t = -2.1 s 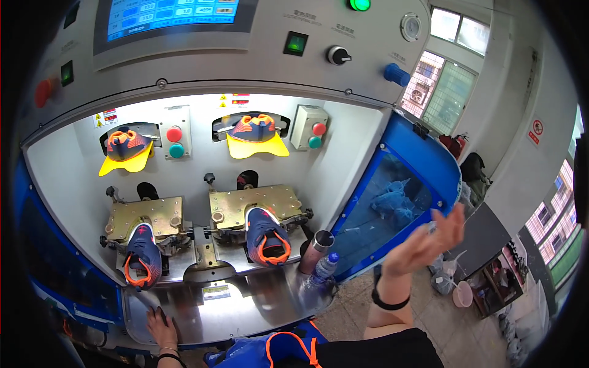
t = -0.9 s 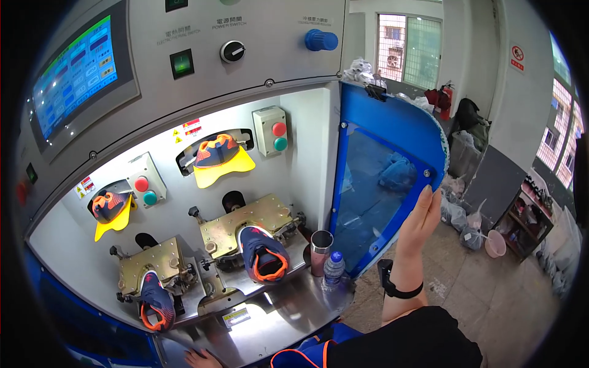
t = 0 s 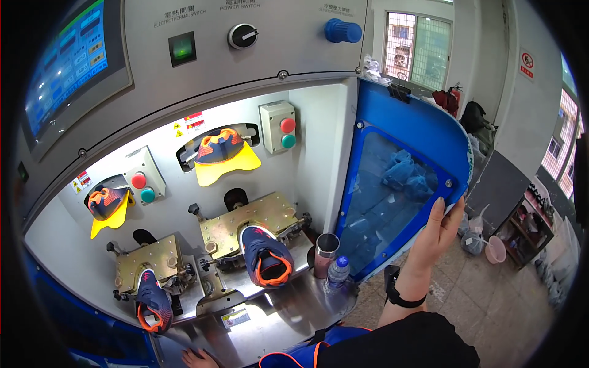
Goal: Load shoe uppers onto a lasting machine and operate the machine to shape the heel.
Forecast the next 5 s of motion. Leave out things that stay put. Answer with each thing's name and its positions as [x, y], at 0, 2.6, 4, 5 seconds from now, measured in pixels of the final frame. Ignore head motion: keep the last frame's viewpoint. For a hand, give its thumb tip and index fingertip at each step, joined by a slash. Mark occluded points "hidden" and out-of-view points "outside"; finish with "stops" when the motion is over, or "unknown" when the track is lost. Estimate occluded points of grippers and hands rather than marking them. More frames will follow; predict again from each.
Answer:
navy and orange shoe upper: [152, 302] [200, 334] [175, 353] [176, 354]
navy and orange shoe upper: [106, 200] hidden [101, 248] [128, 307]
left hand: [201, 350]/[191, 351] [214, 355]/[184, 342] outside/[173, 357] [142, 311]/[154, 310]
right hand: [442, 202]/[450, 186] [242, 334]/[229, 322] [123, 263]/[122, 251] [153, 319]/[140, 303]

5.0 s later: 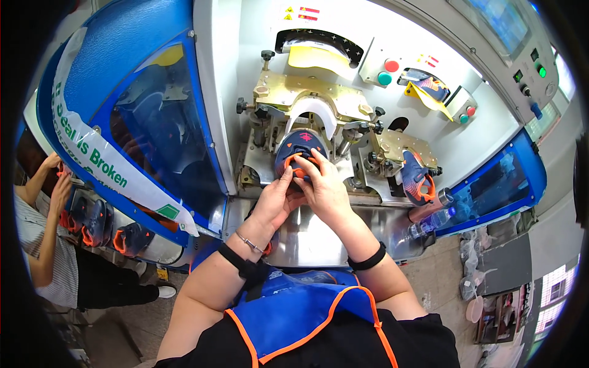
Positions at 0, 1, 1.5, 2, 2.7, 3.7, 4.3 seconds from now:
navy and orange shoe upper: [418, 178] [418, 178] [418, 178] [418, 178] [416, 189] [256, 231] [256, 231]
left hand: [286, 168]/[300, 173] [286, 173]/[298, 179] [276, 184]/[288, 190] [312, 202]/[326, 220] [399, 205]/[400, 207] [241, 245]/[218, 238] [332, 241]/[330, 236]
right hand: [300, 181]/[300, 157] [296, 187]/[302, 162] [363, 202]/[375, 185] [416, 260]/[402, 259] [413, 261]/[403, 261] [459, 127]/[456, 122] [460, 103]/[471, 108]

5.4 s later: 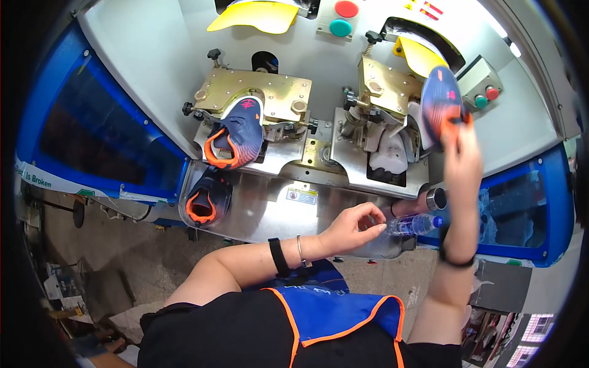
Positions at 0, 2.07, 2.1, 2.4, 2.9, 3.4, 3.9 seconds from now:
navy and orange shoe upper: [443, 106] [399, 157] [398, 157] [398, 157] [398, 159] stops
left hand: [381, 230]/[381, 221] [383, 182]/[388, 193] [383, 183]/[388, 193] [380, 184]/[386, 194] [346, 203]/[344, 202] [360, 196]/[356, 186] [399, 170]/[367, 157]
right hand: [447, 133]/[448, 132] [390, 180]/[395, 169] [389, 181]/[395, 169] [387, 183]/[393, 169] [387, 191]/[394, 174] [392, 271]/[377, 273] [395, 273]/[371, 275]

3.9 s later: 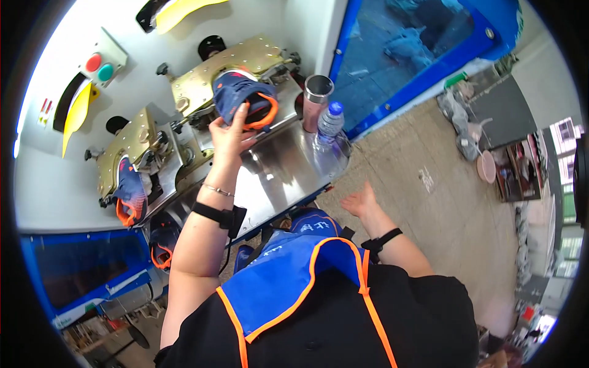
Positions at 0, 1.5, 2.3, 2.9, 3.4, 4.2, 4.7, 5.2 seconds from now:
navy and orange shoe upper: [244, 98] [233, 165] [235, 89] [241, 107] [232, 98] stops
left hand: [247, 104]/[227, 117] [230, 158]/[232, 153] [248, 128]/[255, 124] [257, 142]/[259, 133] [245, 133]/[251, 126] [244, 131]/[249, 131] [246, 133]/[250, 134] [248, 137]/[260, 141]
right hand: [366, 179]/[349, 196] [236, 124]/[234, 118] [227, 118]/[228, 93] [224, 111]/[223, 81] [230, 117]/[227, 94] [231, 115]/[229, 92] [236, 107]/[229, 92] [235, 110]/[227, 92]

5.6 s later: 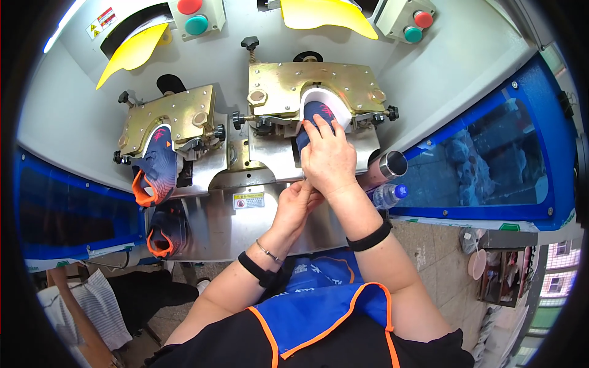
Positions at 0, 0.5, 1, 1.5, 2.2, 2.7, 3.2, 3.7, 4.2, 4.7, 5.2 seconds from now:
navy and orange shoe upper: [156, 167] [156, 167] [156, 167] [168, 162] [188, 238] [166, 227] [168, 225] [180, 214] [183, 217] [175, 214] [179, 208]
navy and orange shoe upper: [316, 129] [318, 127] [317, 129] [317, 128] [315, 131] [316, 139] [326, 147] stops
left hand: [309, 178]/[319, 183] [309, 176]/[320, 181] [251, 205]/[249, 208] [195, 197]/[174, 189] [219, 271]/[216, 264] [172, 250]/[161, 240] [176, 261]/[167, 248] [191, 250]/[179, 243] [192, 245]/[182, 238] [198, 212]/[188, 205] [203, 214]/[197, 202]

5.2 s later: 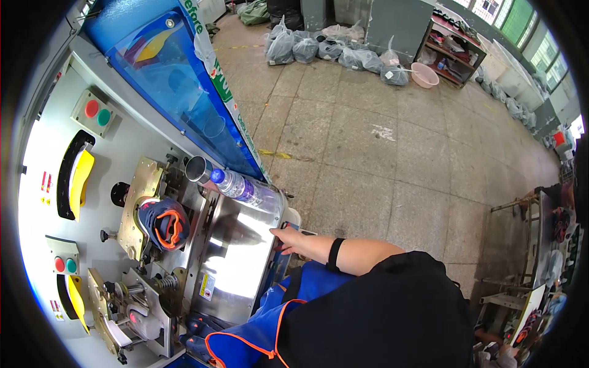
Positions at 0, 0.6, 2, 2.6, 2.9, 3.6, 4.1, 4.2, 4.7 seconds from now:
navy and orange shoe upper: hidden hidden [234, 361] outside [470, 350] [501, 345] hidden hidden hidden
navy and orange shoe upper: hidden hidden [252, 364] outside [477, 337] [502, 339] hidden hidden hidden
navy and orange shoe upper: [202, 337] [208, 347] outside outside [486, 326] [507, 327] [508, 310] [512, 305] [540, 306]
navy and orange shoe upper: [164, 224] [164, 224] [162, 265] outside [455, 363] [496, 351] hidden hidden hidden
left hand: [213, 323]/[202, 322] [228, 343]/[219, 348] [273, 367]/[261, 364] [428, 349]/[422, 360] [477, 313]/[475, 321] [495, 323]/[500, 319] [524, 298]/[528, 297] [528, 286]/[530, 285] [541, 259]/[542, 258]
right hand: [269, 228]/[272, 234] [270, 226]/[278, 234] [206, 261]/[189, 262] [399, 362]/outside [466, 334]/[466, 341] [499, 334]/[497, 335] [505, 320]/[504, 313] [510, 315]/[509, 308] [537, 314]/[536, 314]

